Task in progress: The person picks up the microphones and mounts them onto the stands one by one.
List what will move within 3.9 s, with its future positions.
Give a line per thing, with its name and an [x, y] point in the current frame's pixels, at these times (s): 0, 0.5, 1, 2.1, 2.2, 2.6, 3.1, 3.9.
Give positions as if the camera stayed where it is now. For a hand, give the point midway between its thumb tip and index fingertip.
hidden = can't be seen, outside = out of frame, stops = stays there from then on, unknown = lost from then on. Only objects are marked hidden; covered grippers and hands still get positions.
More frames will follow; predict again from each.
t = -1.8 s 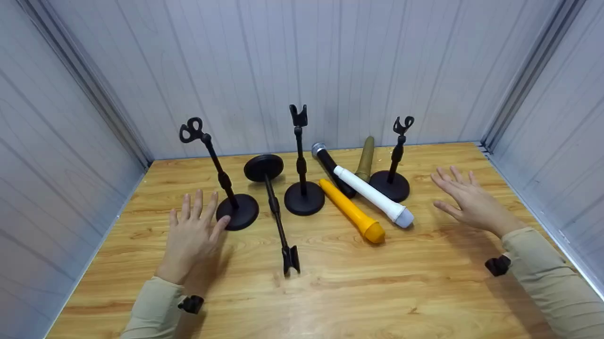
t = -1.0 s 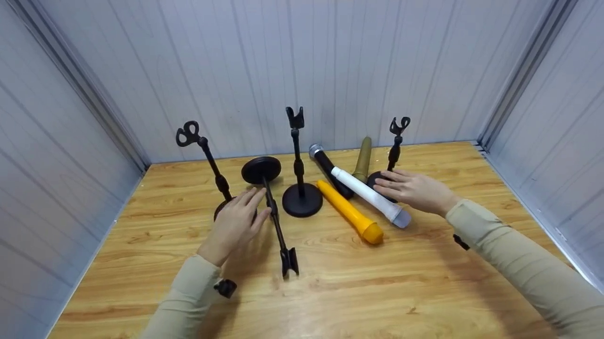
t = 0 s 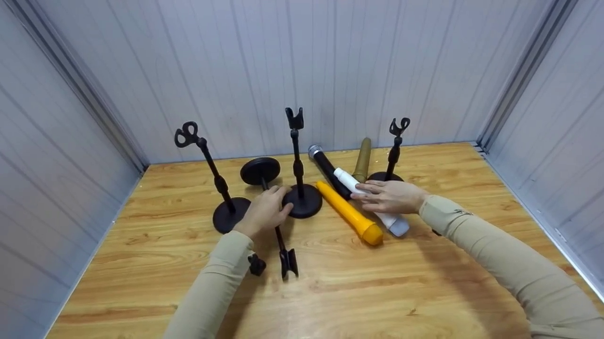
white microphone: [372, 202] [371, 207] [372, 207] [364, 195] [365, 191] [371, 176] [374, 169] [383, 166]
left hand: [289, 195] [291, 200] [293, 206] [293, 211] [293, 211] [293, 212] [293, 212] [292, 162]
right hand: [368, 201] [365, 204] [367, 205] [354, 194] [354, 190] [355, 180] [358, 171] [367, 166]

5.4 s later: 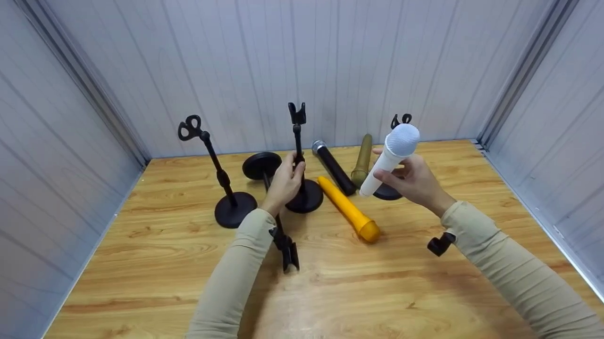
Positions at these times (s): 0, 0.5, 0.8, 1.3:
white microphone: [387, 161] [390, 164] [388, 160] [387, 148]
black microphone stand with U-shaped clip: [300, 164] [301, 172] [306, 183] [315, 195]
left hand: [301, 156] [304, 167] [309, 178] [320, 190]
right hand: [373, 161] [376, 163] [374, 159] [370, 147]

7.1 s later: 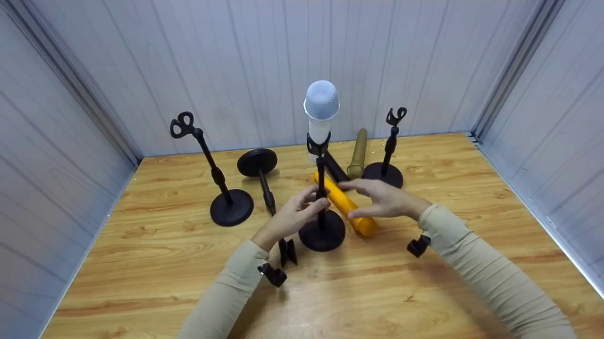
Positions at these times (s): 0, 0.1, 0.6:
right hand: [340, 199] [337, 207] [324, 229]

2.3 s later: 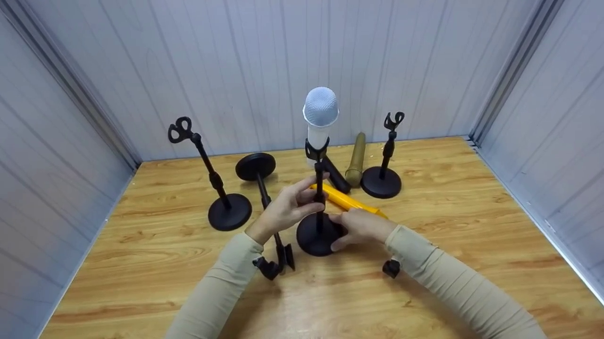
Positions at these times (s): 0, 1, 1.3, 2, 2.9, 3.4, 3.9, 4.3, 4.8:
white microphone: [319, 127] [319, 127] [319, 124] [315, 124] [315, 129] [315, 130] [316, 135] [316, 140] [315, 142]

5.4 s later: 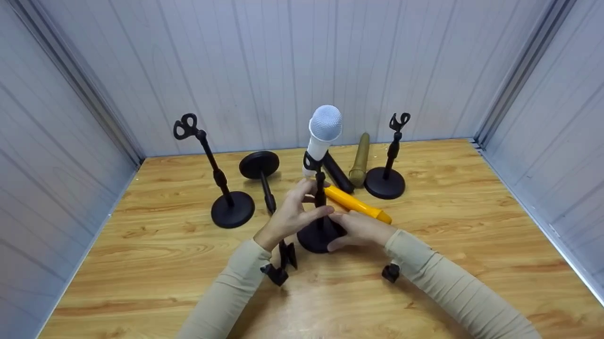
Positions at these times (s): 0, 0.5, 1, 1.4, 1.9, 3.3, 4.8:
white microphone: [321, 141] [320, 142] [321, 141] [320, 141] [322, 142] [319, 141] [298, 117]
black microphone stand with U-shaped clip: [320, 202] [320, 201] [320, 201] [319, 200] [320, 200] [320, 200] [303, 177]
left hand: [327, 196] [325, 195] [326, 194] [325, 196] [325, 196] [314, 223] [303, 210]
right hand: [322, 229] [320, 229] [321, 230] [320, 229] [320, 229] [321, 228] [308, 211]

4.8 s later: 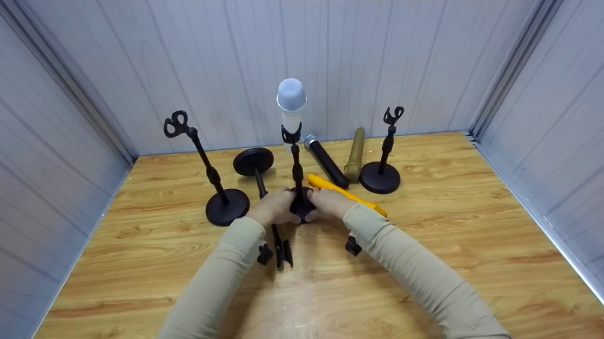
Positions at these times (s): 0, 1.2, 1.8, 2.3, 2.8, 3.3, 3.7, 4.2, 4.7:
white microphone: [292, 112] [288, 100] stops
black microphone stand with U-shaped clip: [297, 173] [294, 162] stops
orange-yellow microphone: [347, 196] [331, 187] [344, 199] [344, 200] [343, 200] [343, 200] [344, 204] [344, 207] [344, 190]
left hand: [298, 206] [295, 195] [274, 195] [270, 211] [272, 221] stops
right hand: [304, 208] [302, 199] [315, 179] [336, 186] [338, 192] [337, 196] [337, 200] [339, 201] [337, 186]

